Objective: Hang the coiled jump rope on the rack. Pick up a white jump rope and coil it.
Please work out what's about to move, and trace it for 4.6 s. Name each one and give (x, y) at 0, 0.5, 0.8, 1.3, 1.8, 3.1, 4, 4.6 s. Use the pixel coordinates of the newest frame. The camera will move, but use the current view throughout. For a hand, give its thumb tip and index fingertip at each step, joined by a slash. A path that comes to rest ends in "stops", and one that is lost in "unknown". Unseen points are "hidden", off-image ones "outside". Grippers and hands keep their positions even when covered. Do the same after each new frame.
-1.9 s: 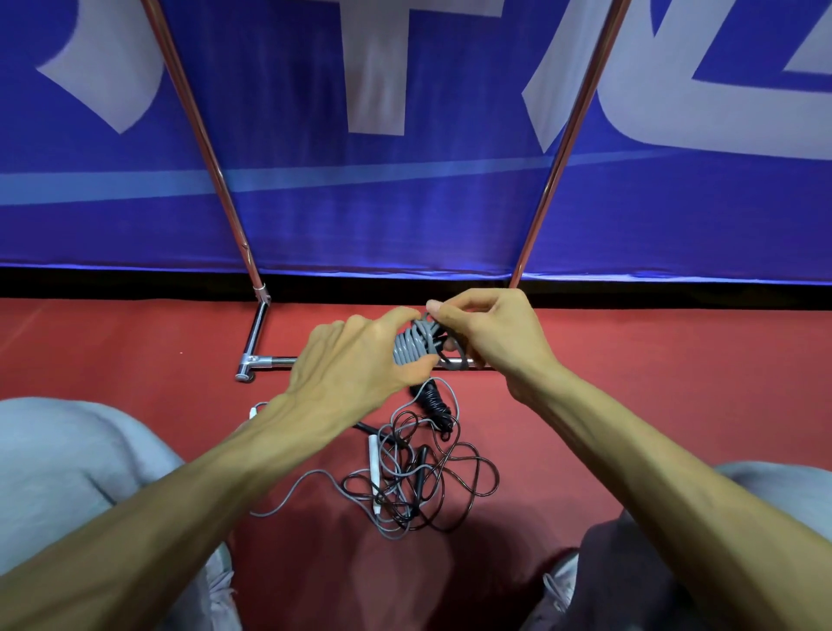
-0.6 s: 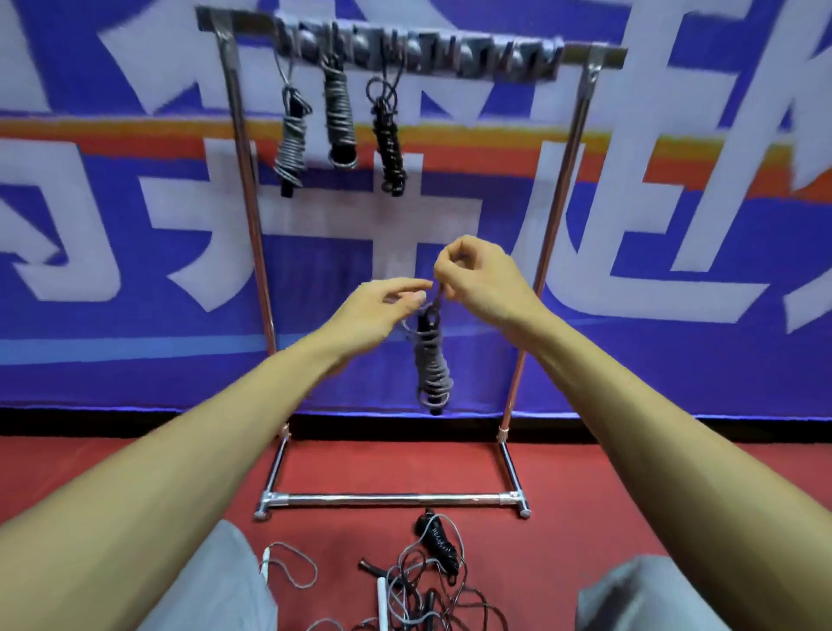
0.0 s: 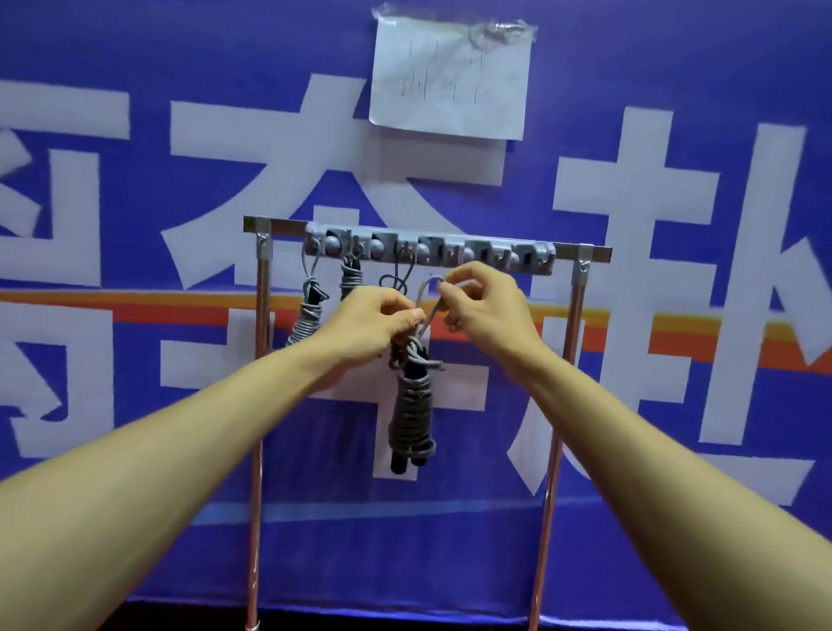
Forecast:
coiled gray jump rope with black handles: (413, 410) (450, 327) (442, 337) (451, 331) (451, 331) hidden hidden hidden
left hand: (420, 309)/(422, 322) (453, 242)/(456, 258) (442, 265)/(447, 279) (432, 288)/(438, 282) (435, 564)/(453, 562) outside outside outside
right hand: (441, 282)/(440, 286) (466, 251)/(474, 239) (465, 262)/(465, 253) (477, 302)/(466, 300) (491, 592)/(482, 596) outside outside outside

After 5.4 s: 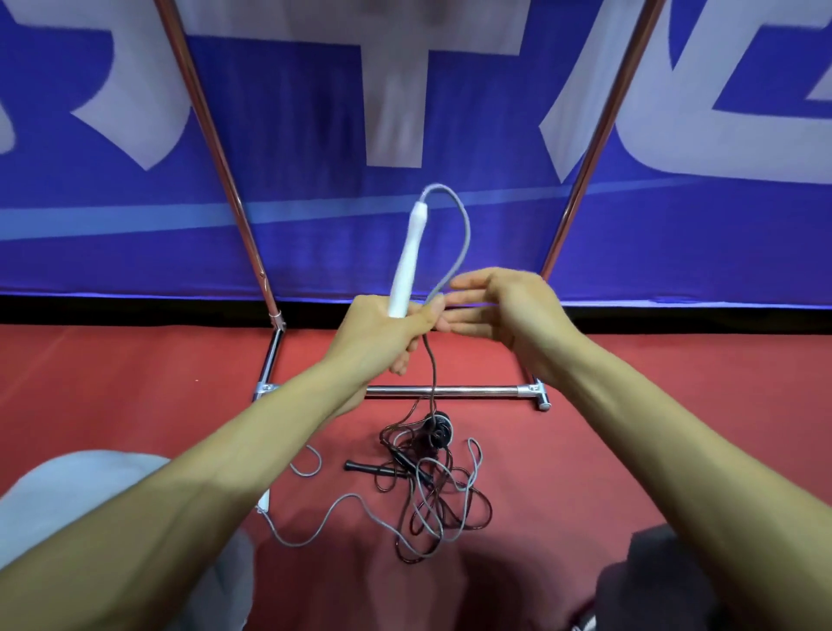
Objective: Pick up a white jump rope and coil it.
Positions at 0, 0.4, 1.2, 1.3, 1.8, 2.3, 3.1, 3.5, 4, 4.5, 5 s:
white-handled jump rope with gray cord: (407, 267) (347, 216) (441, 324) (444, 314) (347, 222) (423, 300) (349, 212) (323, 233) (450, 323) (392, 265) (304, 219)
left hand: (444, 293)/(445, 328) (410, 239)/(420, 285) (457, 356)/(433, 369) (455, 347)/(437, 365) (408, 246)/(412, 277) (431, 337)/(439, 339) (409, 244)/(411, 251) (375, 248)/(392, 268) (459, 369)/(479, 367) (426, 296)/(434, 298) (383, 228)/(386, 231)
right hand: (477, 298)/(450, 291) (418, 393)/(415, 397) (500, 240)/(489, 247) (513, 240)/(502, 248) (412, 415)/(403, 409) (460, 310)/(453, 321) (431, 428)/(414, 423) (427, 367)/(424, 380) (502, 258)/(489, 273) (471, 319)/(451, 318) (424, 382)/(410, 393)

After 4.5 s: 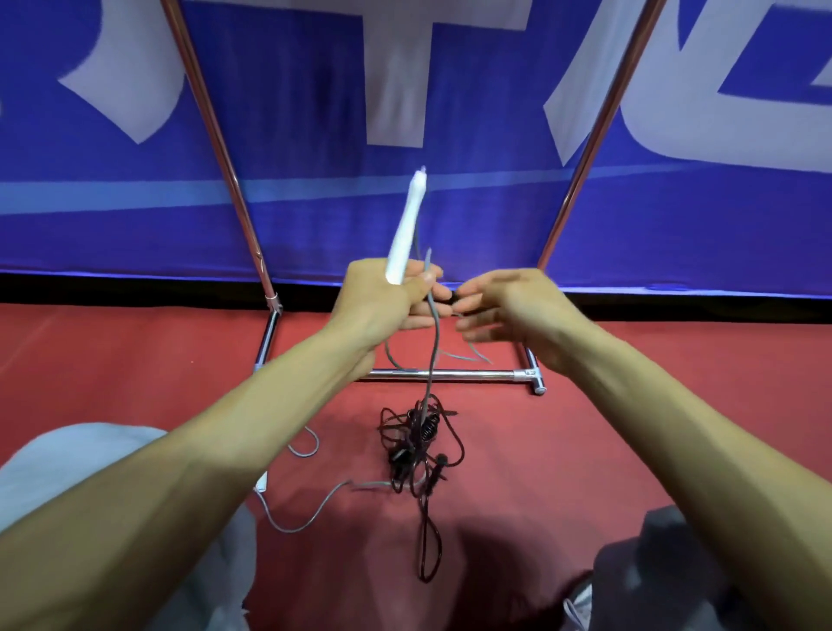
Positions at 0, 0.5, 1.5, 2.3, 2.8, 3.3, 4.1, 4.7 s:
white-handled jump rope with gray cord: (404, 237) (328, 184) (426, 262) (394, 229) (446, 294) (450, 300) (427, 247) (346, 204)
loose black jump rope: (422, 462) (422, 462) (422, 462) (400, 398) (448, 392) (451, 408) (416, 406) (388, 478)
left hand: (431, 275)/(439, 276) (391, 203)/(393, 207) (438, 299)/(449, 301) (414, 263)/(426, 273) (440, 332)/(441, 343) (462, 345)/(457, 353) (429, 274)/(427, 291) (392, 225)/(396, 241)
right hand: (475, 299)/(455, 298) (427, 362)/(412, 372) (510, 233)/(485, 255) (443, 306)/(440, 317) (489, 254)/(485, 278) (514, 242)/(508, 251) (436, 354)/(450, 351) (399, 341)/(412, 348)

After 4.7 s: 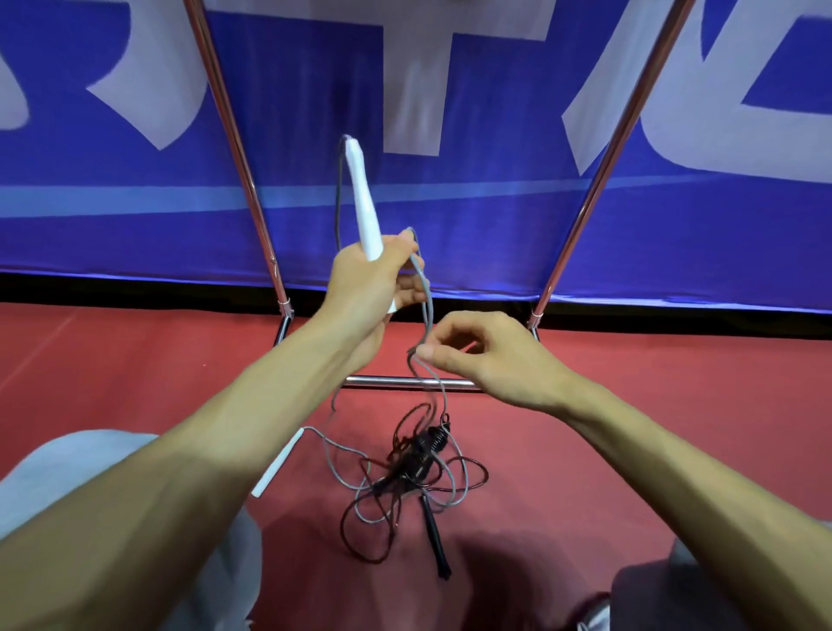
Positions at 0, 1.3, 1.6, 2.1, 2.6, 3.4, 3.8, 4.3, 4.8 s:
white-handled jump rope with gray cord: (365, 212) (408, 254) (480, 304) (417, 225) (358, 208) (453, 259) (400, 218) (387, 224) (479, 319)
left hand: (410, 233)/(415, 249) (438, 265)/(450, 290) (487, 340)/(497, 346) (457, 254)/(460, 265) (392, 198)/(417, 225) (476, 291)/(476, 307) (435, 241)/(441, 256) (419, 242)/(420, 253) (494, 361)/(486, 374)
right hand: (416, 351)/(428, 358) (486, 269)/(482, 279) (567, 225)/(568, 223) (486, 335)/(456, 318) (446, 346)/(432, 361) (558, 247)/(533, 250) (468, 365)/(434, 367) (474, 323)/(466, 340) (547, 261)/(531, 264)

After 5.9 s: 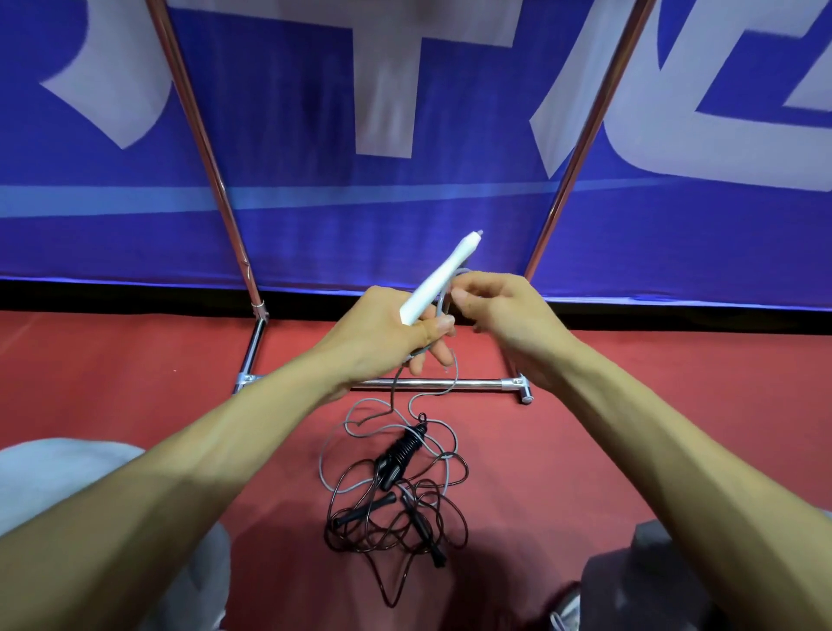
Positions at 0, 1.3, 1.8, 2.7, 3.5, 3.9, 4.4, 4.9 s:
white-handled jump rope with gray cord: (435, 284) (396, 338) (398, 311) (367, 248) (340, 226) (287, 219) (386, 303) (470, 419)
left hand: (453, 320)/(450, 343) (374, 350)/(384, 349) (378, 331)/(346, 337) (399, 264)/(369, 299) (360, 249)/(341, 257) (348, 247)/(309, 265) (423, 328)/(402, 298) (426, 449)/(433, 433)
right hand: (451, 294)/(438, 307) (425, 305)/(448, 339) (442, 281)/(439, 277) (416, 308)/(418, 333) (374, 366)/(386, 376) (394, 411)/(431, 424) (437, 342)/(443, 350) (455, 364)/(471, 355)

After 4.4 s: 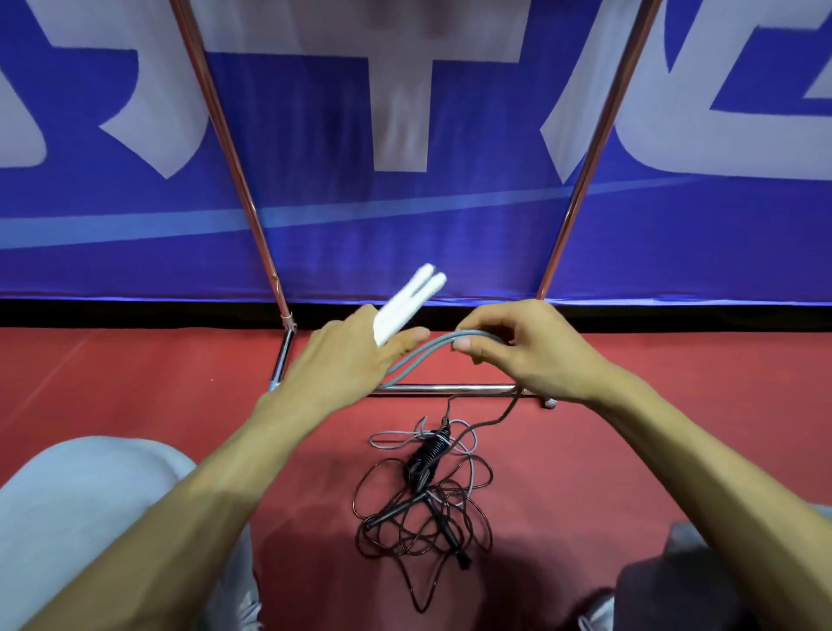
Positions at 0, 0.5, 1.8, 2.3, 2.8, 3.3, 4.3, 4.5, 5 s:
white-handled jump rope with gray cord: (403, 308) (484, 415) (456, 400) (477, 382) (415, 306) (438, 376) (495, 382) (470, 325) (428, 318)
left hand: (436, 330)/(418, 303) (443, 443)/(449, 428) (480, 362)/(409, 419) (455, 419)/(467, 372) (418, 307)/(397, 344) (423, 327)/(397, 379) (475, 395)/(460, 405) (440, 338)/(469, 280) (404, 298)/(384, 341)
right hand: (451, 343)/(456, 350) (468, 363)/(484, 355) (455, 361)/(474, 346) (472, 360)/(477, 358) (436, 415)/(462, 419) (462, 359)/(464, 354) (478, 337)/(490, 370) (463, 343)/(456, 375) (433, 419)/(444, 427)

